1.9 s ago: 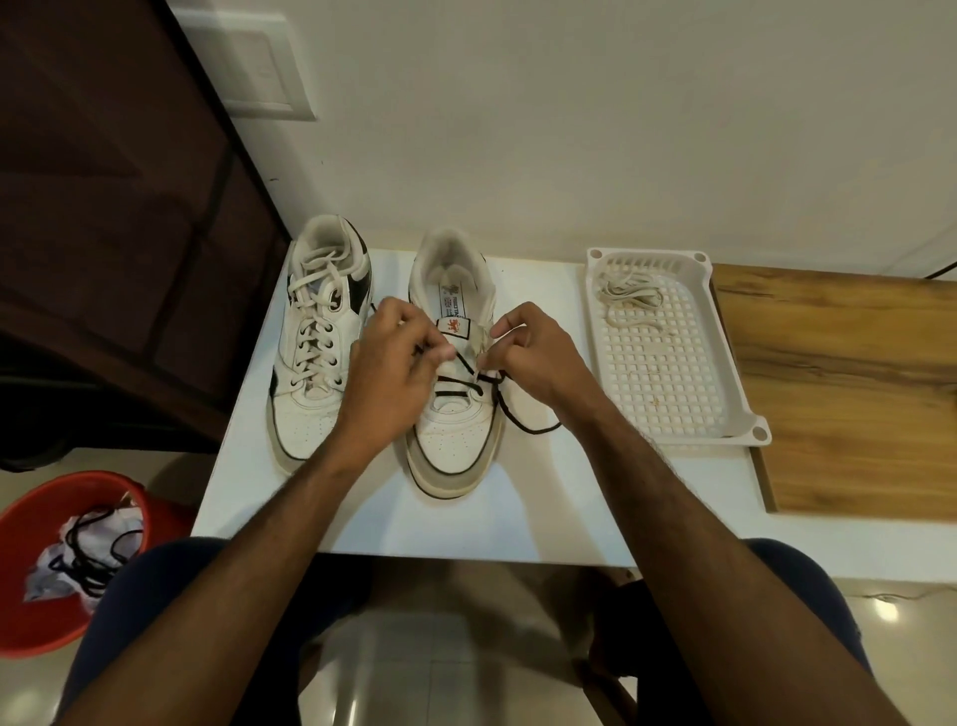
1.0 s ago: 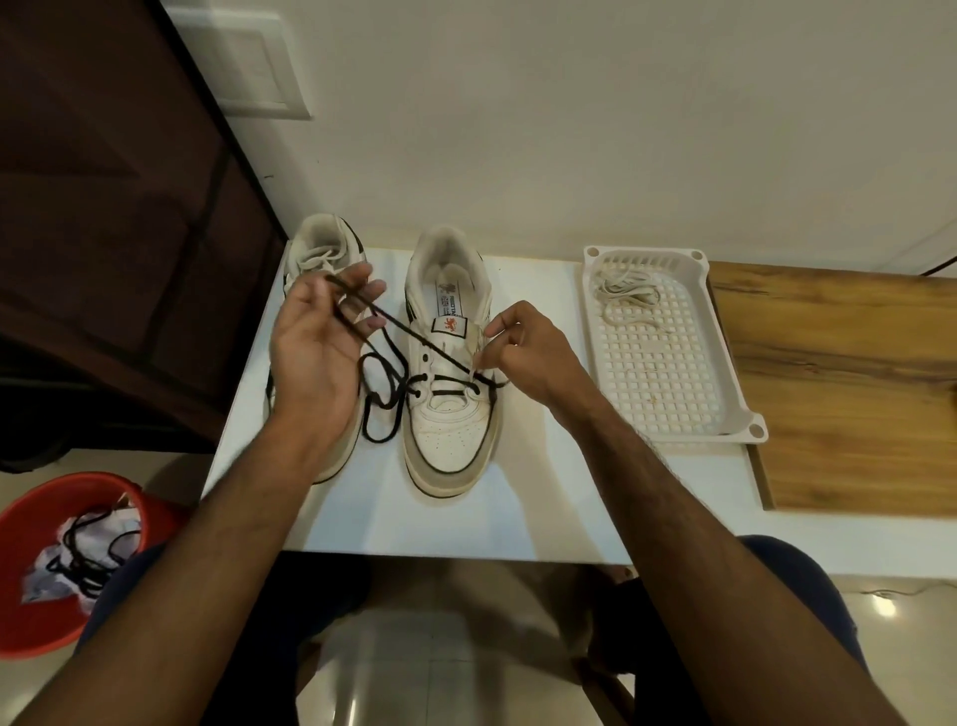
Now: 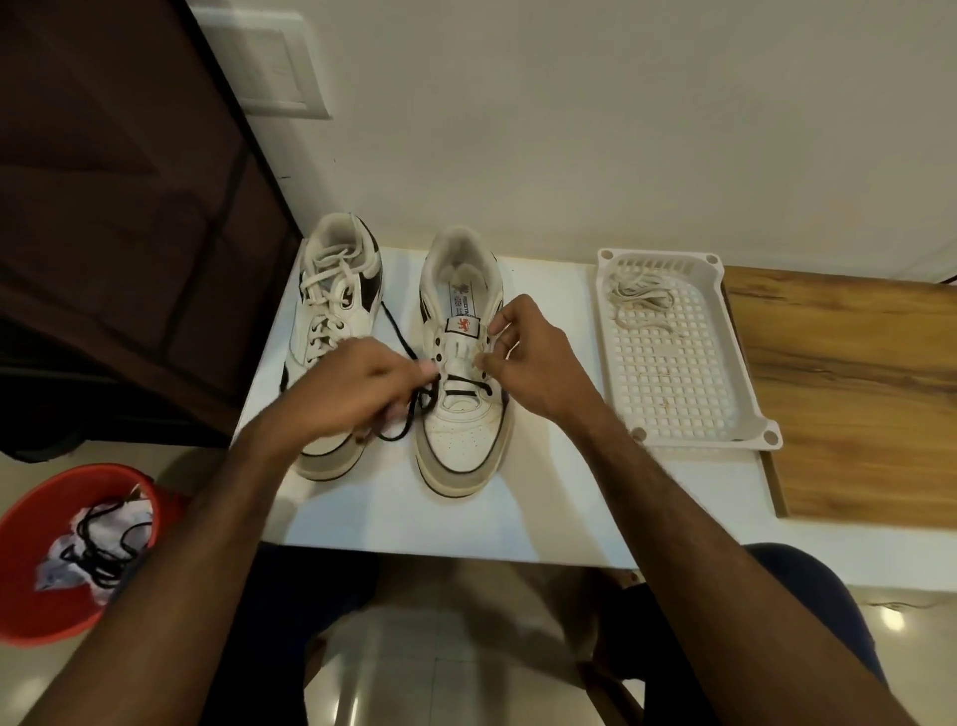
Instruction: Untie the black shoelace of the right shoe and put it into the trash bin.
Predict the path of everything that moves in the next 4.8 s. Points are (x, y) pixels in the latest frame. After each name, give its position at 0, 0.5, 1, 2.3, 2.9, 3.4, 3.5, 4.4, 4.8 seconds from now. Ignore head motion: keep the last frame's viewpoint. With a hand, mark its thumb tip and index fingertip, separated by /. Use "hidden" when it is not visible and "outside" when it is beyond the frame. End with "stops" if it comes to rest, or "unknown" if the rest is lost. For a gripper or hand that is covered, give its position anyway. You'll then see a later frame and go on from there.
black shoelace: (423, 394) (416, 407) (412, 393) (442, 371) (461, 366) (433, 381) (451, 368) (419, 389) (427, 386)
left hand: (427, 353)/(387, 404) (451, 345)/(425, 319) (438, 343)/(411, 298) (439, 343)/(414, 315) (441, 342)/(417, 318) (438, 343)/(415, 321) (438, 344)/(415, 322) (445, 402)/(426, 394) (448, 394)/(446, 362)
right hand: (487, 358)/(496, 334) (453, 371)/(455, 372) (467, 372)/(462, 358) (513, 348)/(513, 327) (544, 340)/(550, 346) (467, 364)/(466, 358) (507, 344)/(509, 341) (468, 391)/(460, 376) (476, 381)/(479, 380)

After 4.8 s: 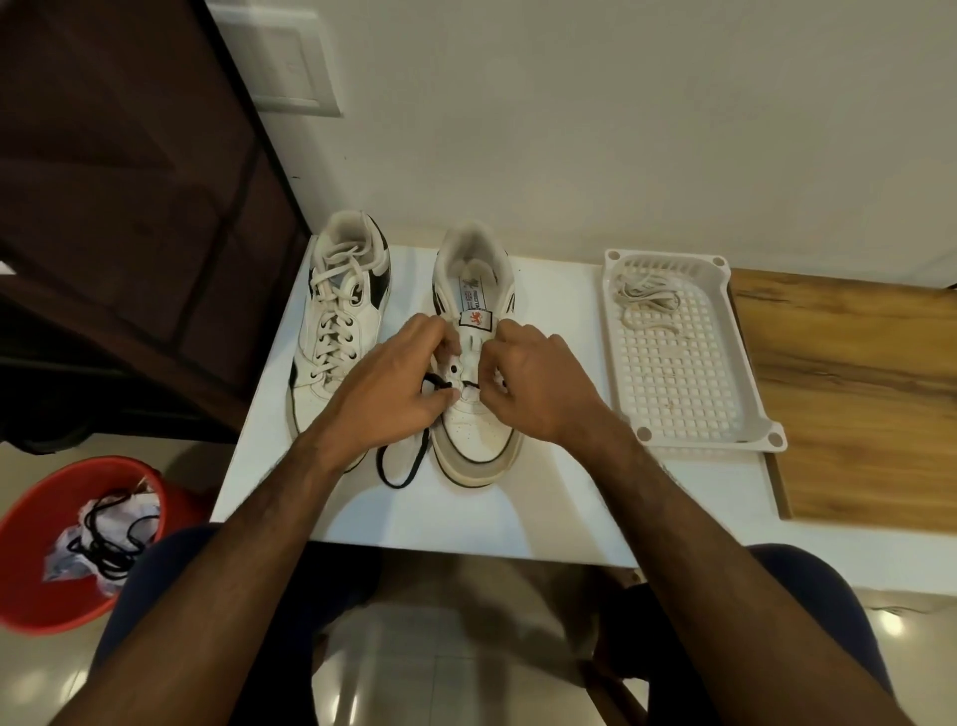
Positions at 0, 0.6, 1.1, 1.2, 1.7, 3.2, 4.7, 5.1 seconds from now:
black shoelace: (437, 383) (474, 371) (456, 373) (465, 364) (475, 368) (520, 398) (421, 356) (409, 360)
left hand: (457, 392)/(456, 360) (474, 375)/(470, 373) (497, 386)/(475, 373) (492, 379)/(471, 373) (456, 351)/(453, 355) (478, 388)/(478, 378) (365, 301)/(374, 299) (378, 280)/(379, 278)
right hand: (484, 379)/(488, 378) (495, 384)/(488, 371) (470, 374)/(466, 371) (481, 369)/(476, 356) (515, 364)/(521, 373) (512, 362)/(516, 368) (503, 359)/(512, 365) (496, 358)/(515, 351)

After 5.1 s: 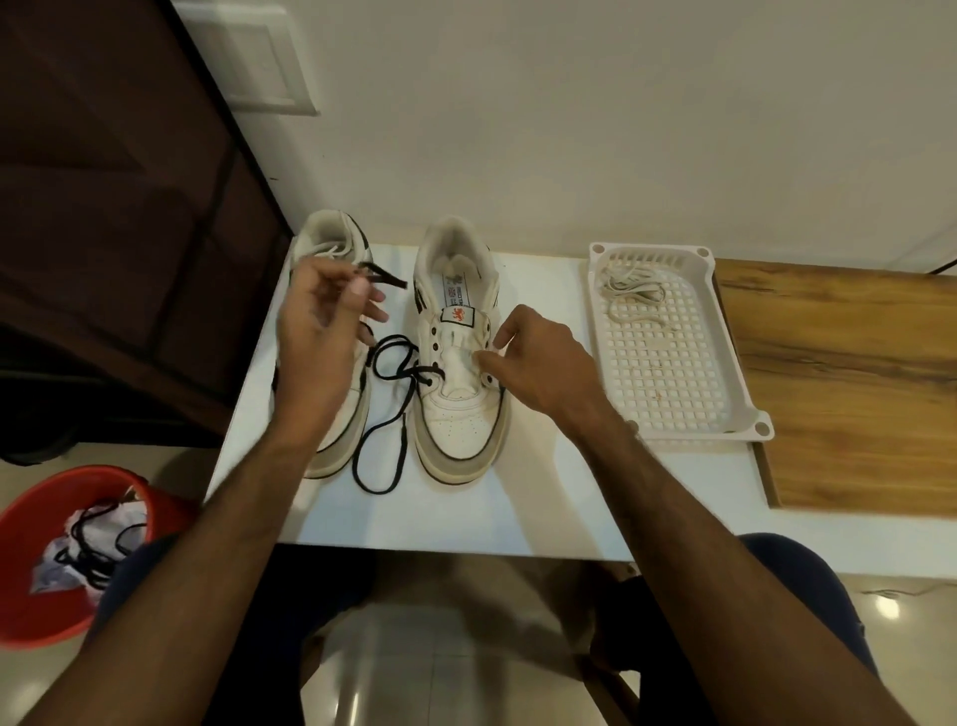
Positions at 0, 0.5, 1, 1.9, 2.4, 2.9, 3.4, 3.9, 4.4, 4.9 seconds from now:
black shoelace: (389, 359) (391, 355) (400, 321) (451, 378) (417, 371) (421, 383) (397, 375) (394, 382) (411, 383) (376, 349)
left hand: (355, 279)/(356, 277) (382, 290)/(387, 278) (416, 227)/(369, 193) (429, 393)/(424, 369) (401, 332)/(405, 358) (441, 382)/(420, 364) (335, 274)/(325, 316) (419, 348)/(406, 371) (434, 394)/(413, 386) (307, 270)/(322, 294)
right hand: (480, 355)/(499, 347) (410, 374)/(417, 337) (406, 366)/(414, 289) (491, 337)/(506, 284) (477, 352)/(489, 356) (471, 351)/(490, 360) (477, 354)/(495, 364) stops

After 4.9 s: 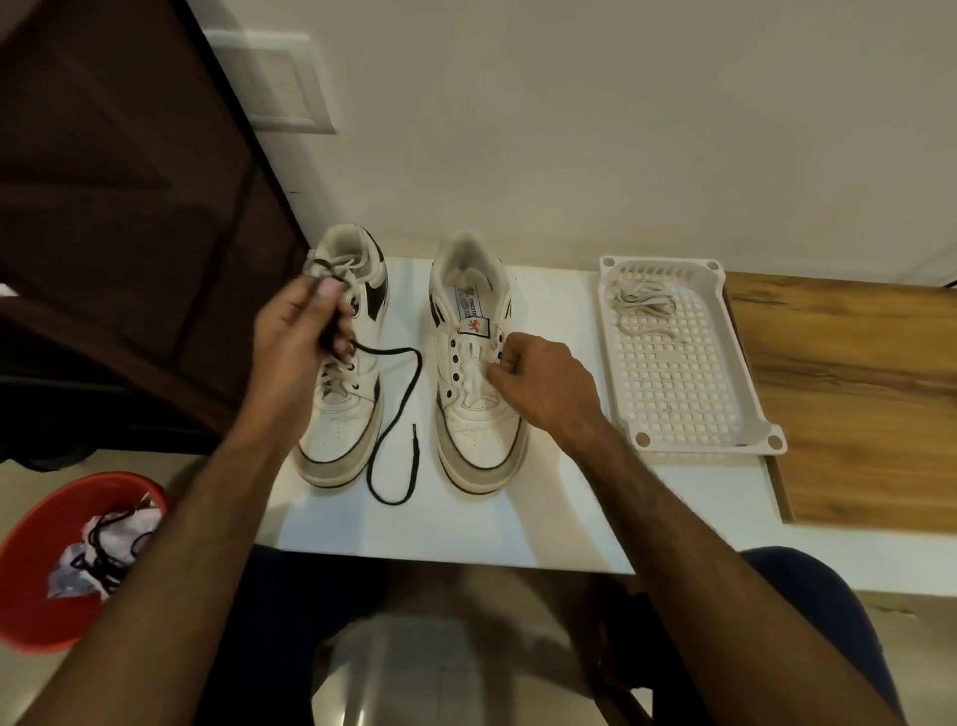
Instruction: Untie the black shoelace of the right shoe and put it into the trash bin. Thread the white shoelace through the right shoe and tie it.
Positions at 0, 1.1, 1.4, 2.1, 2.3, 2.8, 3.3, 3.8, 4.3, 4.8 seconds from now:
black shoelace: (392, 359) (420, 471) (353, 345) outside outside outside (91, 563) stops
left hand: (328, 283)/(343, 306) (422, 465)/(423, 456) (348, 364)/(354, 350) outside outside outside outside outside (296, 416)/(282, 333) (521, 409)/(513, 369)
right hand: (492, 364)/(509, 376) (455, 390)/(440, 388) (396, 313)/(326, 367) unknown

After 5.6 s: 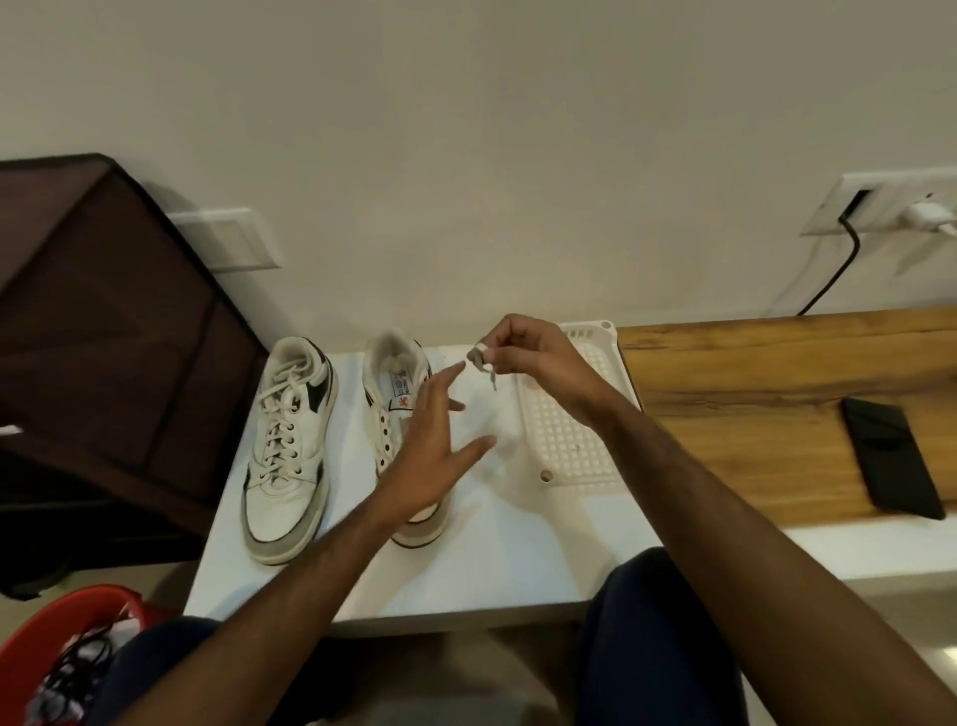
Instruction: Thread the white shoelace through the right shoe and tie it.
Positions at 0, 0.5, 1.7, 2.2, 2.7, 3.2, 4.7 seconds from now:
white shoelace: (487, 359) (487, 300) (394, 275) (462, 312) (373, 404) (505, 334) (460, 453)
left hand: (491, 436)/(465, 371) (408, 379)/(422, 408) (442, 349)/(435, 307) (336, 468)/(356, 485) (355, 419)/(355, 424) (275, 489)/(288, 526) (426, 433)/(421, 410)
right hand: (488, 356)/(490, 357) (570, 145)/(579, 145) (316, 76)/(338, 140) (615, 125)/(590, 144) (364, 413)/(383, 429) (547, 285)/(530, 284) (438, 361)/(422, 367)

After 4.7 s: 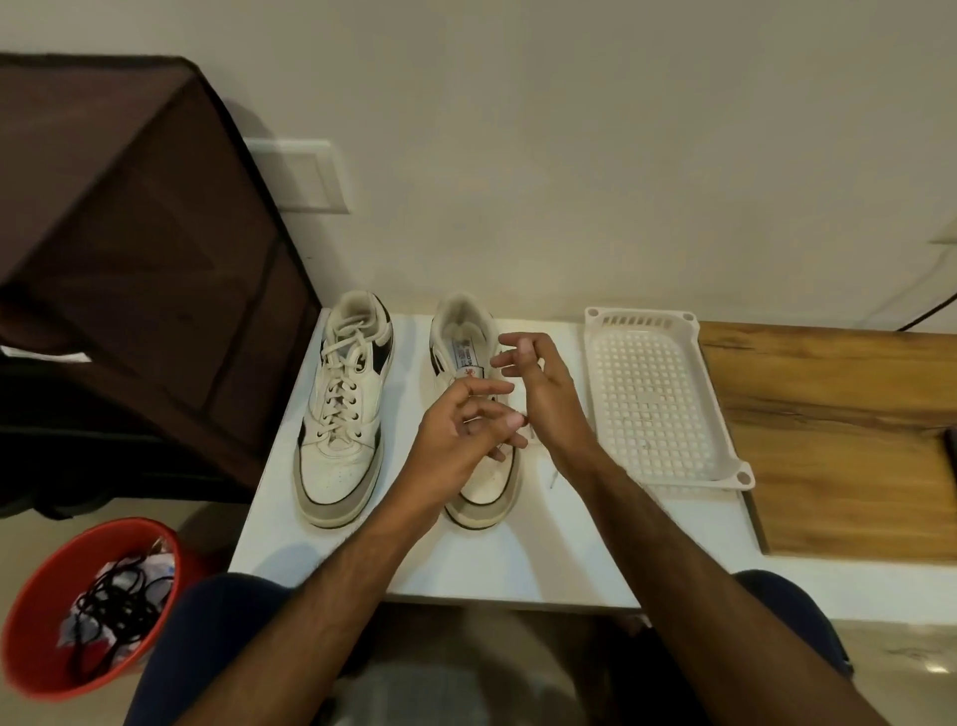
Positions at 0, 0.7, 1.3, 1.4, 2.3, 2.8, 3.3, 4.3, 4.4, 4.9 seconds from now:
white shoelace: (535, 439) (537, 434) (559, 460) (556, 469) (555, 418) (548, 415) (546, 417) (542, 417) (452, 427) (452, 432)
left hand: (514, 415)/(507, 388) (473, 412)/(482, 402) (442, 432)/(471, 415) (444, 435)/(463, 418) (439, 438)/(450, 414) (442, 443)/(434, 427) (434, 435)/(428, 432) (430, 396)/(420, 423) (385, 352)/(396, 377) (441, 425)/(417, 430)
right hand: (528, 337)/(505, 341) (475, 371)/(473, 377) (497, 419)/(492, 418) (489, 428)/(484, 427) (463, 431)/(455, 430) (457, 437)/(450, 433) (452, 439)/(444, 414) (435, 430)/(440, 418) stops

